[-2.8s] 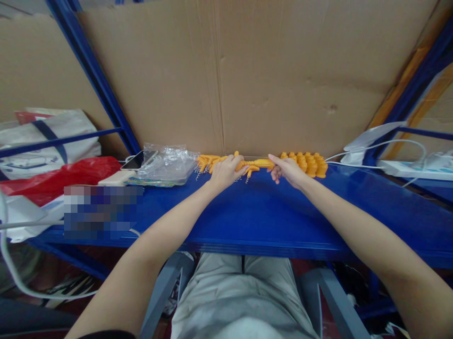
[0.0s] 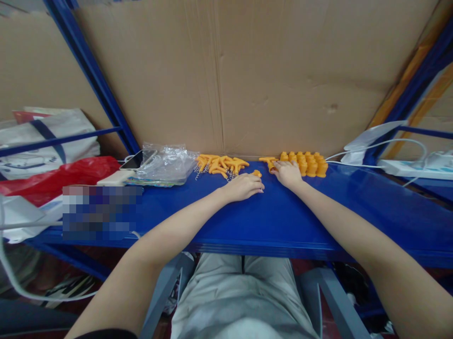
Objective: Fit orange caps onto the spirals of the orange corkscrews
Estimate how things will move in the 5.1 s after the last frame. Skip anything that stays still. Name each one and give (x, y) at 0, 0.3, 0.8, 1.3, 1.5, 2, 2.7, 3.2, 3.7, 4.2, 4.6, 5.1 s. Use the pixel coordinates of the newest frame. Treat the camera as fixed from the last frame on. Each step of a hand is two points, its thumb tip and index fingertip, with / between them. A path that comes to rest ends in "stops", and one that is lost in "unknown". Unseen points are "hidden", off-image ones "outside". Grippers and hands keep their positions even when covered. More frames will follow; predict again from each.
orange plastic cap: hidden (282, 165) (282, 167) (279, 168) (278, 175) (270, 178) (267, 168) (266, 169) (266, 167) (264, 164) stops
left hand: (262, 190)/(263, 191) (264, 196)/(264, 189) (259, 187)/(259, 183) (245, 180)/(251, 177) (247, 178)/(248, 176) (242, 170)/(248, 170) (238, 168)/(241, 168) (236, 165)/(238, 167) (249, 168)/(249, 167) (244, 167)/(245, 167) stops
right hand: (272, 170)/(271, 164) (280, 163)/(282, 158) (287, 166)/(286, 163) (284, 176)/(281, 171) (276, 180)/(272, 170) (266, 182)/(269, 180) (264, 172)/(262, 168) (260, 172)/(259, 167) (262, 169)/(257, 163) (264, 168)/(262, 159) (265, 156)/(264, 163) (264, 156)/(268, 168)

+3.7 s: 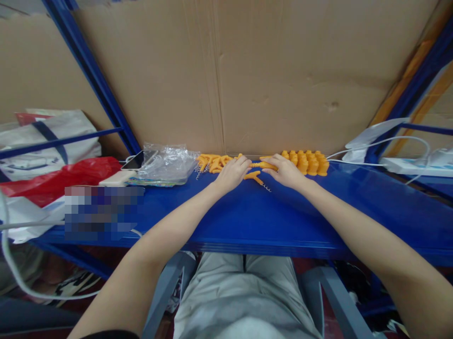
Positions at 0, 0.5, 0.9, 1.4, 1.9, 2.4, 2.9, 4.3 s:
right hand: (262, 169)/(257, 162) (264, 168)/(262, 159) (265, 155)/(265, 162) (265, 155)/(269, 167) (264, 168)/(264, 160) (266, 166)/(266, 159) (267, 161)/(270, 168) (262, 170)/(260, 161)

